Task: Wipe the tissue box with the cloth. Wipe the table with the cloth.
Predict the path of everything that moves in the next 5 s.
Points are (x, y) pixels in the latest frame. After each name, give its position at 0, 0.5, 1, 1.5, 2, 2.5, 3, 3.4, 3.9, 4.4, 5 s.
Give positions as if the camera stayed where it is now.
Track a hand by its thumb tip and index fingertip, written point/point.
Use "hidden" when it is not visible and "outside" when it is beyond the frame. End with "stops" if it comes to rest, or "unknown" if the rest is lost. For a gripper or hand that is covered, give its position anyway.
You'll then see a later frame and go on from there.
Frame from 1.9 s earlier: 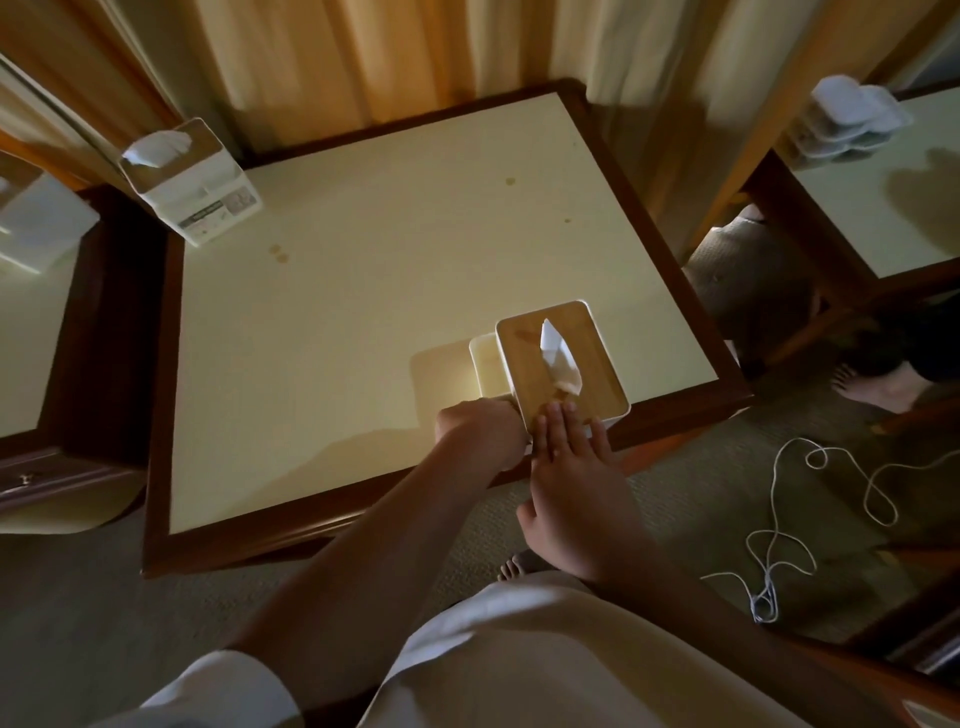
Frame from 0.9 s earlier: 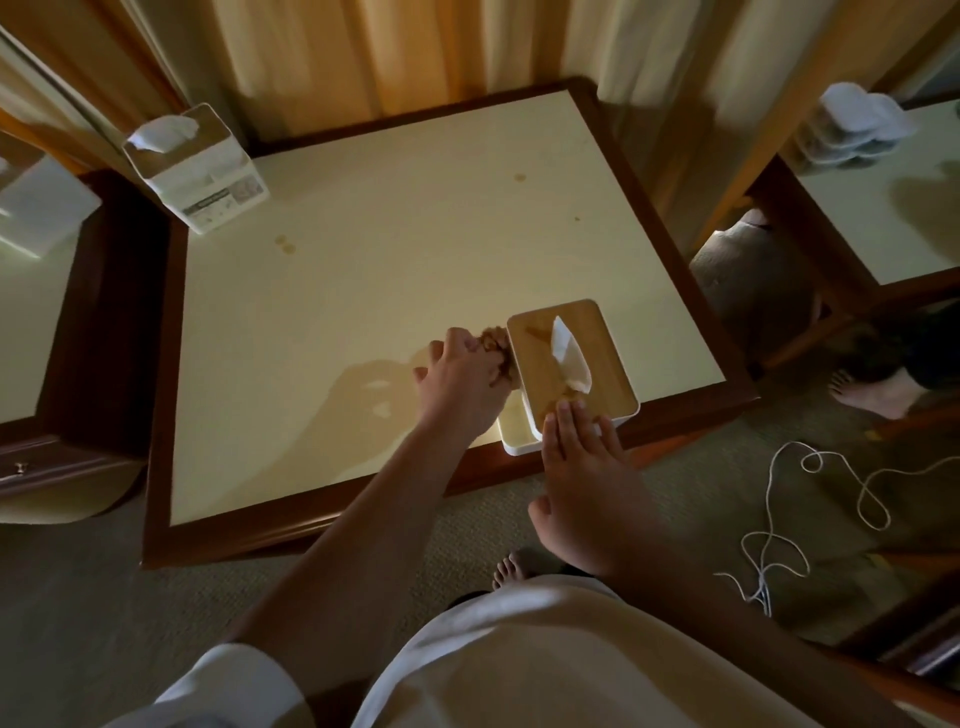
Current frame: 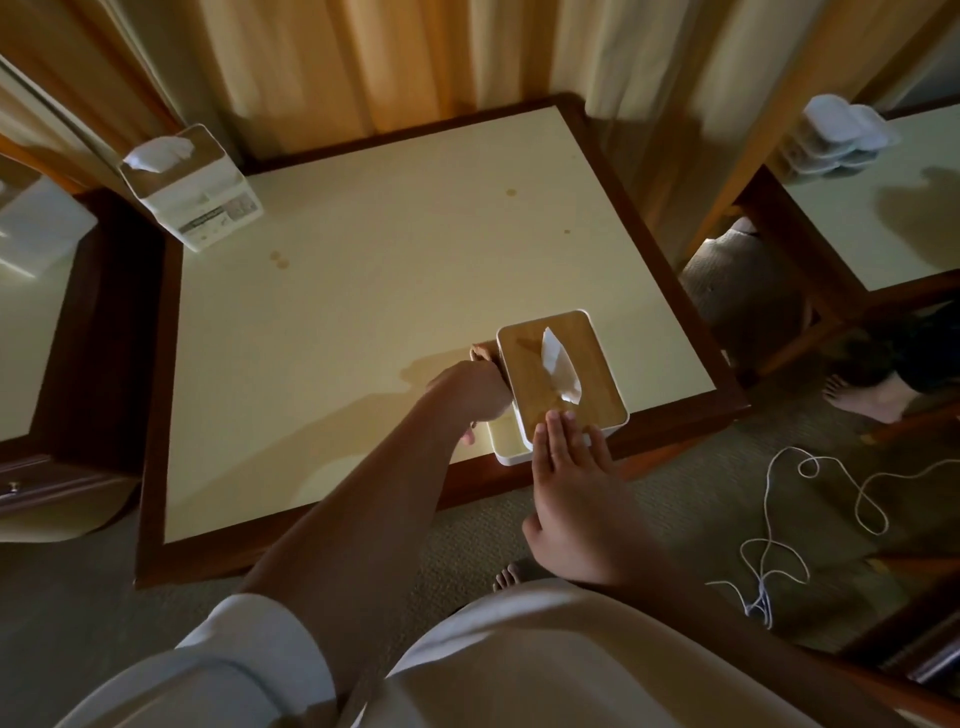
orange-brown cloth: (482, 354) (492, 397) (499, 408) (506, 411) (510, 416) (467, 416) (471, 421) (506, 452) (607, 449) (608, 398) (673, 368)
white tissue box with wooden lid: (557, 381) (553, 379) (553, 378) (553, 378) (553, 377) (521, 381) (485, 360) stops
left hand: (491, 393)/(489, 412) (494, 412)/(495, 358) (513, 436)/(504, 451) (499, 464)/(487, 457) (498, 451)/(499, 463) (470, 425)/(462, 427) (452, 407)/(459, 407) (485, 423)/(499, 441) (603, 476)/(586, 446) (610, 415)/(584, 382) (668, 376)/(670, 378)
right hand: (534, 531)/(554, 441) (534, 529)/(553, 440) (537, 527)/(548, 438) (532, 525)/(552, 436) (531, 511)/(550, 434) (523, 441)/(530, 425) (522, 409)/(511, 383) (528, 425)/(510, 395) (639, 432)/(628, 437) (632, 404)/(613, 379) (675, 378)/(658, 345)

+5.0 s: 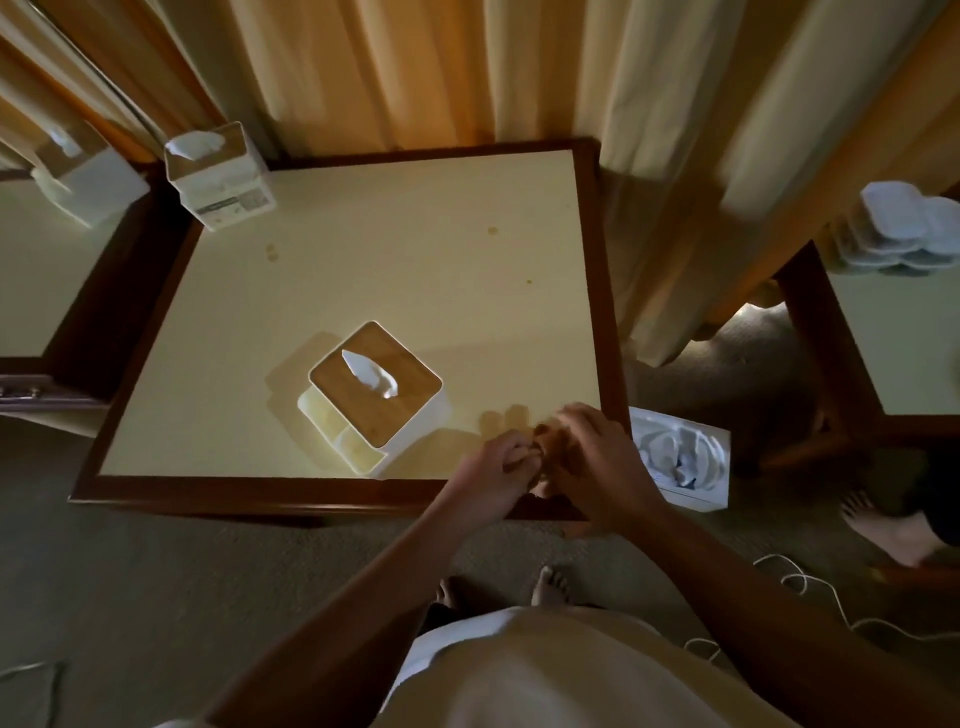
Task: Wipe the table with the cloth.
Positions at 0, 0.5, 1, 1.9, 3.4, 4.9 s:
orange-brown cloth: (549, 450) (570, 427) (558, 426) (555, 318) (547, 433) (509, 273)
left hand: (536, 457)/(540, 459) (532, 440)/(544, 394) (540, 393)/(546, 390) (504, 282)/(516, 269) (519, 444)/(538, 407) (504, 305)/(489, 259)
right hand: (546, 460)/(550, 422) (590, 408)/(586, 417) (578, 401)/(578, 399) (617, 279)/(601, 273) (568, 448)/(559, 414) (524, 303)/(527, 257)

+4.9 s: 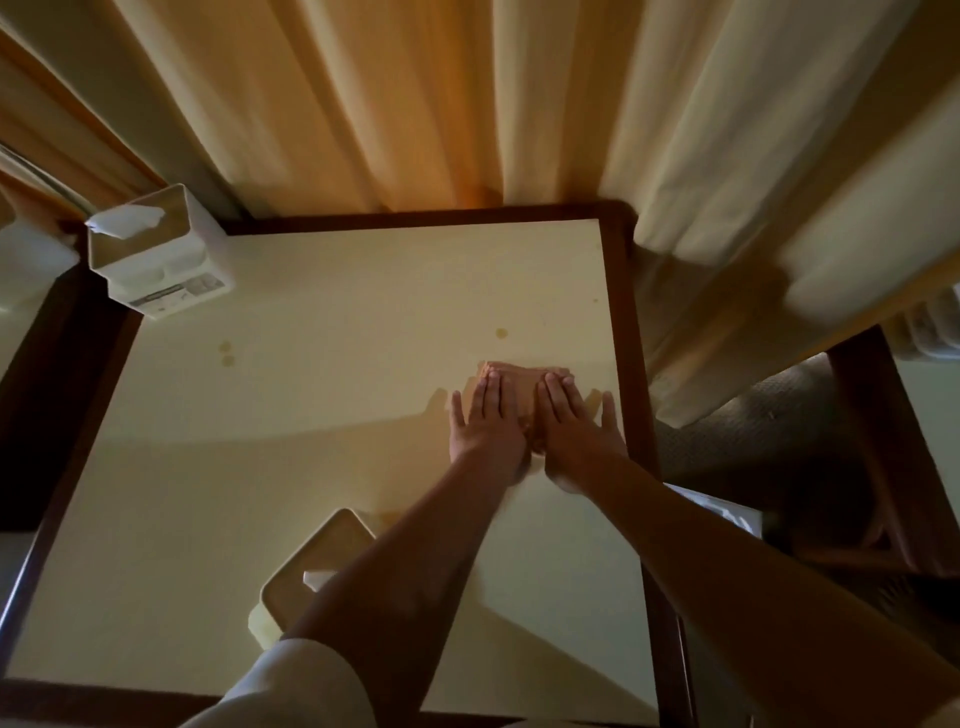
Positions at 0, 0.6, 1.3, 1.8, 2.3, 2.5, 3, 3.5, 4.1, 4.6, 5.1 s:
orange-brown cloth: (523, 399) (523, 281) (569, 245) (571, 315) (560, 462) (557, 522) (547, 629) (551, 655) (545, 661) (520, 574) (516, 464)
left hand: (517, 442)/(498, 377) (530, 317)/(505, 261) (558, 268)/(554, 225) (556, 347)/(552, 293) (553, 487)/(536, 430) (553, 550)/(528, 486) (529, 661)/(516, 590) (527, 706)/(539, 633) (561, 695)/(551, 624) (541, 601)/(533, 534) (544, 483)/(535, 443)
right hand: (543, 442)/(546, 380) (532, 319)/(544, 262) (579, 273)/(593, 233) (576, 353)/(592, 303) (584, 506)/(581, 443) (575, 568)/(580, 501) (571, 687)/(575, 604) outside/(606, 641) (601, 708)/(623, 630) (587, 600)/(609, 541) (583, 497)/(607, 453)

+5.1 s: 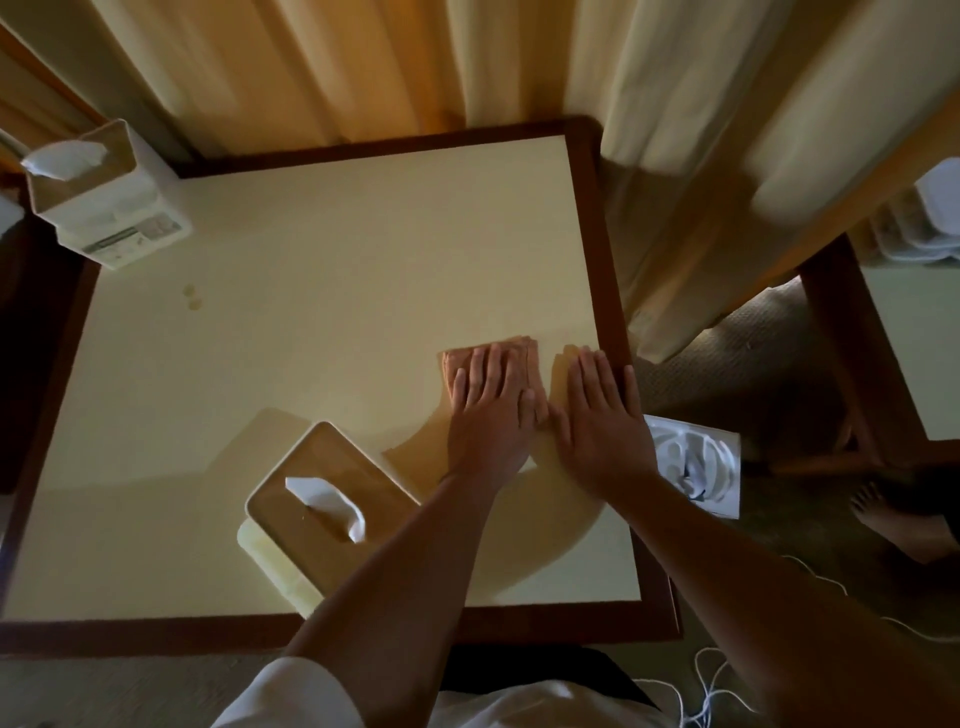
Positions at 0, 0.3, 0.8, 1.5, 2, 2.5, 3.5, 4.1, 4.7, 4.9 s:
orange-brown cloth: (494, 378) (489, 329) (500, 247) (519, 239) (517, 243) (541, 189) (541, 202) (518, 297) (516, 410) (515, 460)
left hand: (522, 392)/(511, 358) (519, 327)/(505, 292) (526, 233)/(513, 202) (546, 228)/(535, 197) (545, 238)/(537, 205) (566, 182)/(559, 146) (563, 195)/(559, 160) (538, 304)/(534, 263) (528, 462)/(542, 402) (506, 530)/(536, 458)
right hand: (560, 404)/(582, 362) (551, 352)/(569, 310) (554, 352)/(571, 305) (552, 351)/(570, 305) (551, 350)/(572, 305) (551, 351)/(569, 305) (551, 353)/(569, 306) (550, 353)/(566, 311) (571, 498)/(561, 467) (581, 547)/(574, 524)

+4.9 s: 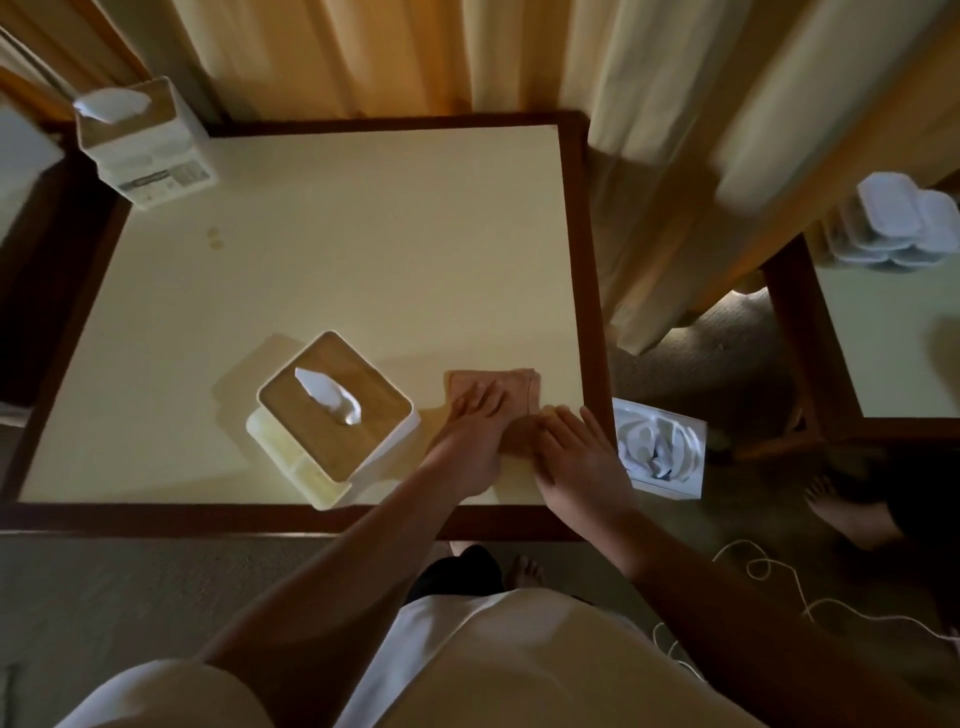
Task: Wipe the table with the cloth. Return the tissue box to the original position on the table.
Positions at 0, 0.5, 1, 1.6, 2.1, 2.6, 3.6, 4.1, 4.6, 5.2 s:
orange-brown cloth: (495, 404) (488, 444) (500, 458) (500, 458) (500, 458) (500, 458) (500, 458) (500, 458) (488, 469) (450, 472)
white tissue box with wooden lid: (331, 416) (331, 416) (340, 406) (361, 404) (416, 295) (498, 183) (530, 134) (522, 136) stops
left hand: (481, 444)/(512, 386) (453, 501)/(479, 465) (290, 435)/(304, 402) (267, 382)/(280, 379) (329, 261)/(337, 267) (436, 133)/(444, 140) (489, 87)/(488, 79) (438, 302)/(446, 304) (456, 437)/(457, 422) (429, 426)/(424, 428)
right hand: (545, 457)/(540, 442) (499, 521)/(496, 498) (349, 488)/(388, 424) (332, 441)/(401, 407) (405, 316)/(462, 291) (502, 187)/(553, 168) (538, 127)/(579, 137) (486, 319)/(494, 304) (494, 448)/(505, 421) (463, 443)/(463, 440)

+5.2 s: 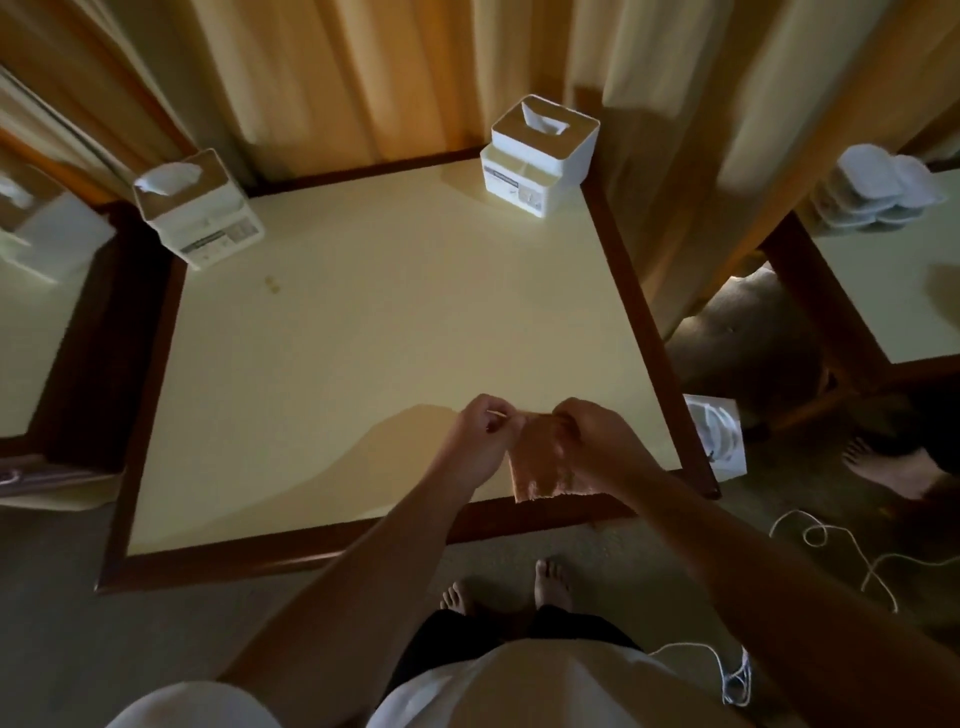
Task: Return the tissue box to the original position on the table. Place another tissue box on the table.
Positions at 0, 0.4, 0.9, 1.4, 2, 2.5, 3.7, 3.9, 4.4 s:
orange-brown cloth: (546, 456) (441, 478) (410, 463) (398, 467) stops
white tissue box with wooden lid: (197, 207) (197, 207) (197, 207) (197, 207) (197, 207) (195, 200) (252, 306) (278, 364) (305, 442)
left hand: (521, 416)/(517, 419) (400, 428)/(404, 431) (365, 427)/(375, 423) (296, 413)/(302, 387) (154, 289)/(138, 265) (121, 212)/(118, 211) (149, 316)/(164, 323) (178, 382)/(191, 386) (210, 477)/(230, 467)
right hand: (556, 426)/(553, 425) (451, 443)/(443, 436) (428, 417)/(421, 421) (334, 408)/(355, 385) (182, 285)/(196, 255) (176, 181)/(194, 176) (249, 298)/(262, 293) (281, 367)/(294, 360) (313, 454)/(336, 441)

